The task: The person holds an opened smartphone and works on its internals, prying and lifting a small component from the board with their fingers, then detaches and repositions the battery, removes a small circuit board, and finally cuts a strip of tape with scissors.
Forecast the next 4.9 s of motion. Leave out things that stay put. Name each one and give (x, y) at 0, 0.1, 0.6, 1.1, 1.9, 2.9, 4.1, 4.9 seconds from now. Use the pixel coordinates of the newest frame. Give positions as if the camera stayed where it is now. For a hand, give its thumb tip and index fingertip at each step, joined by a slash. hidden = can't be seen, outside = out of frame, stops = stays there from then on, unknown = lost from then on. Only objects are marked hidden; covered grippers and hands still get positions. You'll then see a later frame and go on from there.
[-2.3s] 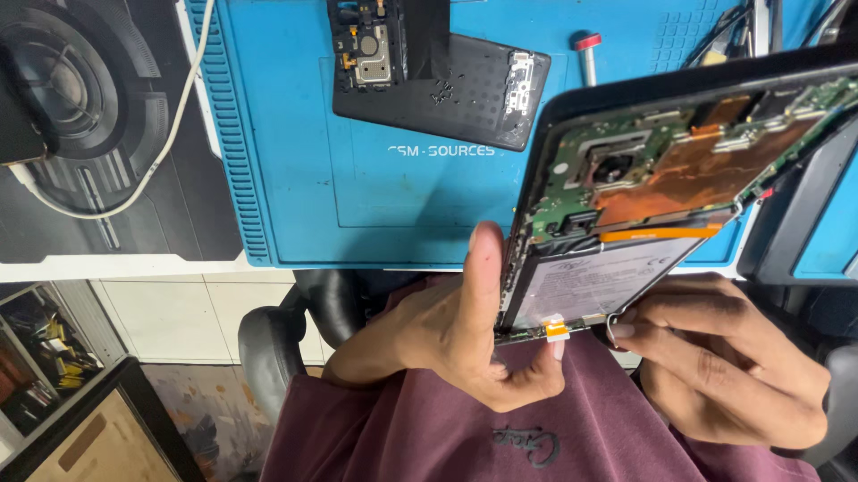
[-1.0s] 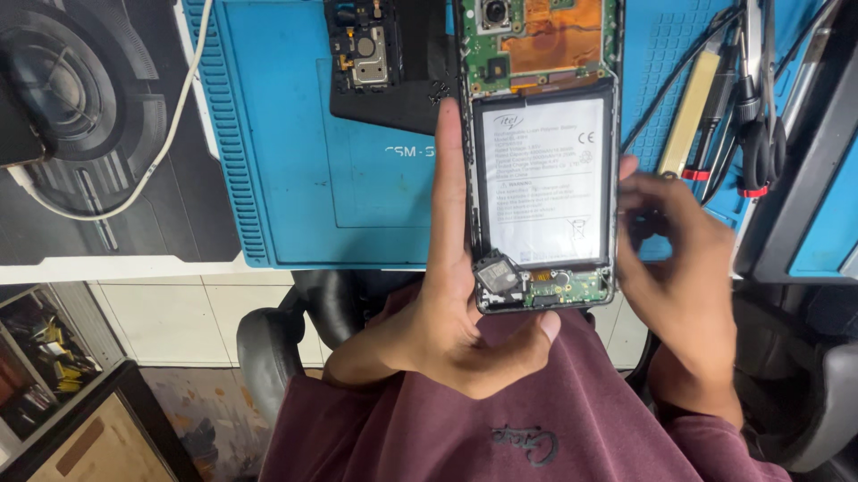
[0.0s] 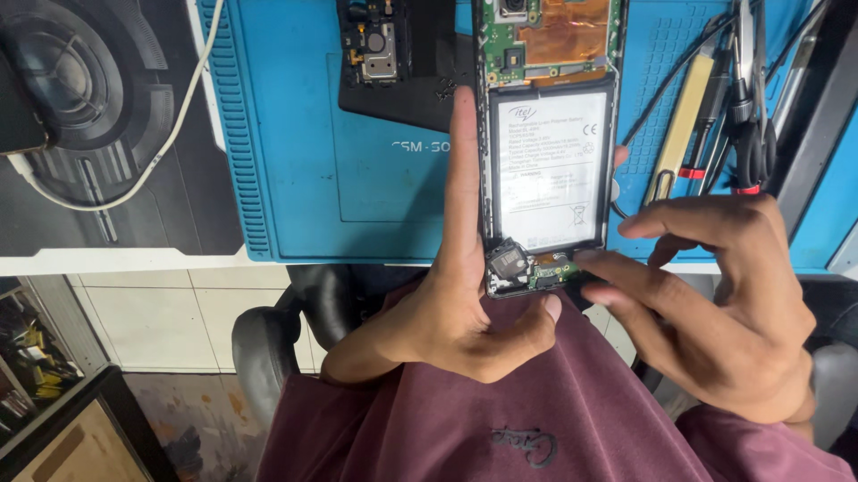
opened smartphone: (550, 120) (551, 121) (571, 120) (598, 153) (609, 153) (555, 133) stops
left hand: (549, 290)/(450, 112) (557, 286)/(449, 114) (600, 284)/(481, 107) (606, 321)/(500, 122) (616, 324)/(505, 125) (606, 276)/(449, 126) (604, 279)/(448, 124) (614, 288)/(447, 133)
right hand: (592, 287)/(598, 256) (594, 277)/(596, 245) (624, 304)/(595, 250) (651, 352)/(598, 309) (643, 326)/(611, 275) (639, 308)/(598, 245) (640, 297)/(596, 242) (616, 304)/(577, 256)

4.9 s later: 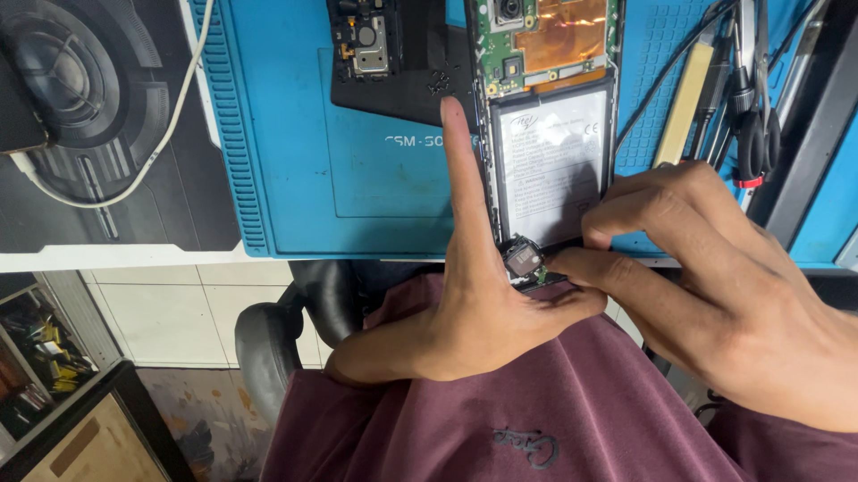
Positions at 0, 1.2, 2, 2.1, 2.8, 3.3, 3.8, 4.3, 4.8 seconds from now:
opened smartphone: (552, 123) (582, 122) (581, 130) (585, 130) (612, 129) (611, 129) (605, 130) (605, 133) (605, 141)
left hand: (611, 283)/(437, 126) (620, 269)/(452, 122) (646, 295)/(456, 145) (650, 295)/(461, 143) (640, 285)/(513, 144) (636, 280)/(516, 148) (625, 276)/(515, 154) (623, 280)/(514, 152) (630, 305)/(505, 155)
right hand: (613, 299)/(573, 250) (618, 283)/(596, 242) (608, 339)/(594, 284) (631, 342)/(597, 268) (624, 286)/(601, 251) (623, 295)/(596, 258) (618, 286)/(592, 257) (615, 285)/(601, 253) (628, 300)/(599, 259)

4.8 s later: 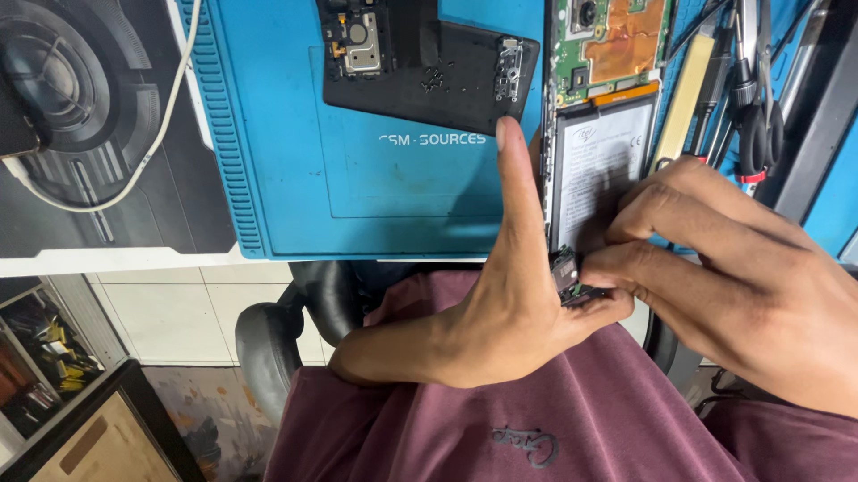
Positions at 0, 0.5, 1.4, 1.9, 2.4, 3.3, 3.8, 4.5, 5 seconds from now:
opened smartphone: (603, 137) (605, 139) (590, 146) (594, 146) (598, 149) (597, 145) (600, 147) (600, 148) (588, 146)
left hand: (630, 302)/(501, 152) (637, 307)/(504, 154) (629, 294)/(477, 147) (628, 297)/(474, 161) (622, 304)/(479, 167) (627, 285)/(478, 159) (623, 288)/(490, 157) (625, 279)/(497, 158) (626, 273)/(468, 134)
right hand: (628, 298)/(598, 258) (613, 307)/(597, 261) (633, 317)/(621, 265) (649, 316)/(624, 256) (640, 310)/(621, 262) (639, 309)/(618, 252) (632, 300)/(621, 254) (622, 285)/(615, 244) (642, 297)/(609, 241)

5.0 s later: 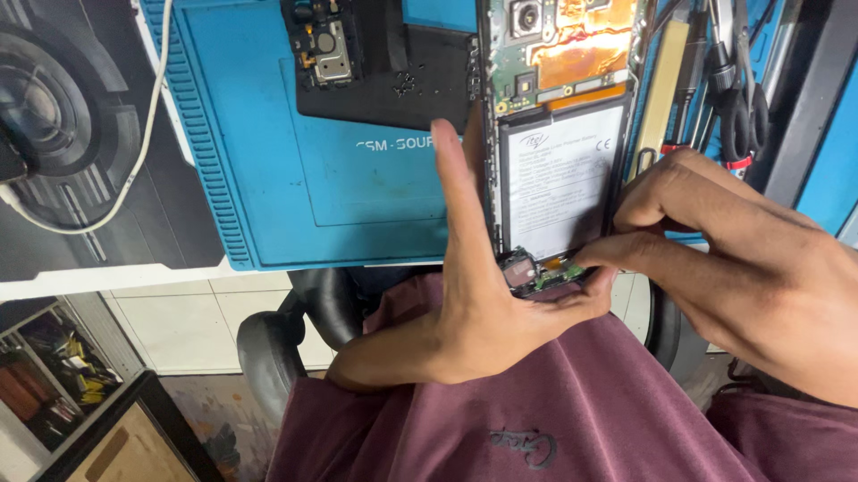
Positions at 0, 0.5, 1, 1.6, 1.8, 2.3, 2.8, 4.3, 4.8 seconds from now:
opened smartphone: (563, 142) (548, 155) (565, 157) (552, 124) (530, 103) (506, 93) (505, 91) (523, 97) (512, 98)
left hand: (613, 268)/(438, 139) (611, 309)/(407, 168) (616, 313)/(424, 147) (607, 274)/(414, 126) (595, 243)/(401, 110) (579, 222)/(385, 107) (581, 219)/(383, 115) (572, 237)/(421, 104) (505, 243)/(433, 109)
right hand: (631, 292)/(594, 237) (652, 323)/(606, 284) (665, 348)/(621, 288) (635, 283)/(607, 243) (613, 261)/(588, 223) (591, 242)/(571, 204) (579, 244)/(585, 204) (587, 229)/(583, 204) (572, 229)/(576, 194)

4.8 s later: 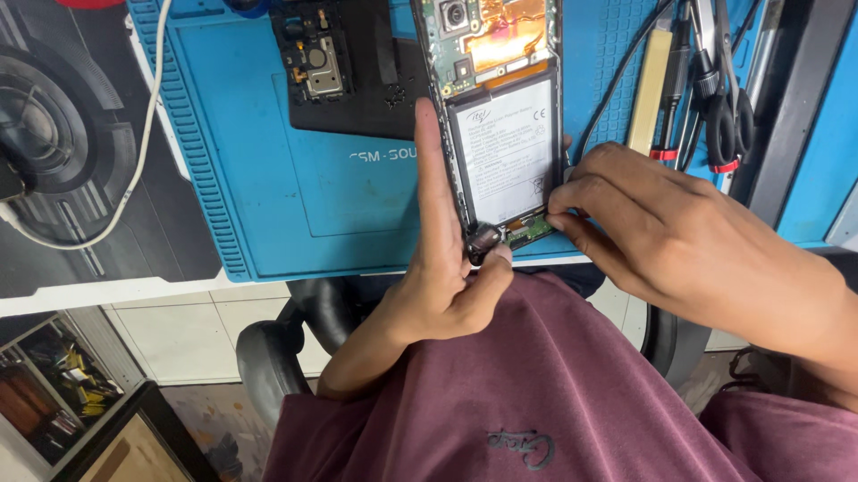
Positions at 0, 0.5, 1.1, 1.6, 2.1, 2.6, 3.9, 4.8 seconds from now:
opened smartphone: (501, 107) (500, 109) (489, 106) (497, 115) (493, 135) (528, 168) (544, 168) (541, 180)
small gray pry pick: (570, 174) (570, 174) (570, 174) (570, 174) (560, 243) (550, 313) hidden (568, 315)
left hand: (499, 249)/(424, 119) (490, 244)/(413, 112) (486, 242)/(398, 120) (486, 245)/(403, 119) (479, 290)/(382, 124) (510, 315)/(408, 189) (515, 313)/(428, 174) (527, 318)/(428, 194)
right hand: (565, 235)/(567, 200) (569, 241)/(564, 201) (551, 234)/(563, 199) (644, 161)/(668, 143) (581, 188)/(591, 176) (581, 328)/(574, 310) (590, 316)/(585, 291) (572, 324)/(590, 313)

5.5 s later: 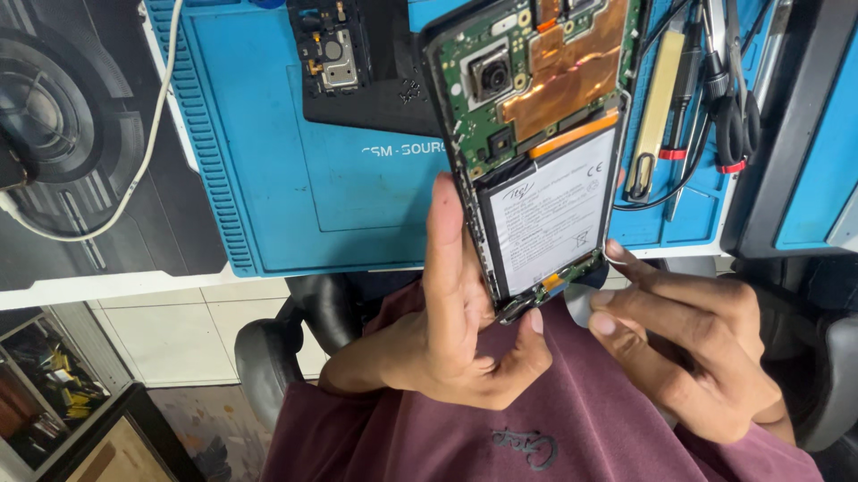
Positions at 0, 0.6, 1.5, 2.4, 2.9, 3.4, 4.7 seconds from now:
opened smartphone: (550, 174) (555, 201) (596, 222) (583, 209) (605, 214) (606, 211) (575, 186)
small gray pry pick: (581, 305) (585, 321) (570, 342) (575, 325) (597, 329) (596, 331) (594, 346)
left hand: (533, 315)/(430, 196) (531, 333)/(428, 230) (547, 350)/(483, 257) (557, 334)/(490, 250) (557, 349)/(499, 232) (553, 345)/(490, 233) (531, 338)/(451, 181)
right hand: (584, 309)/(602, 318) (595, 342)/(612, 336) (594, 376)/(591, 342) (583, 314)/(606, 325) (602, 335)/(619, 332) (609, 326)/(632, 319) (609, 347)/(630, 347)

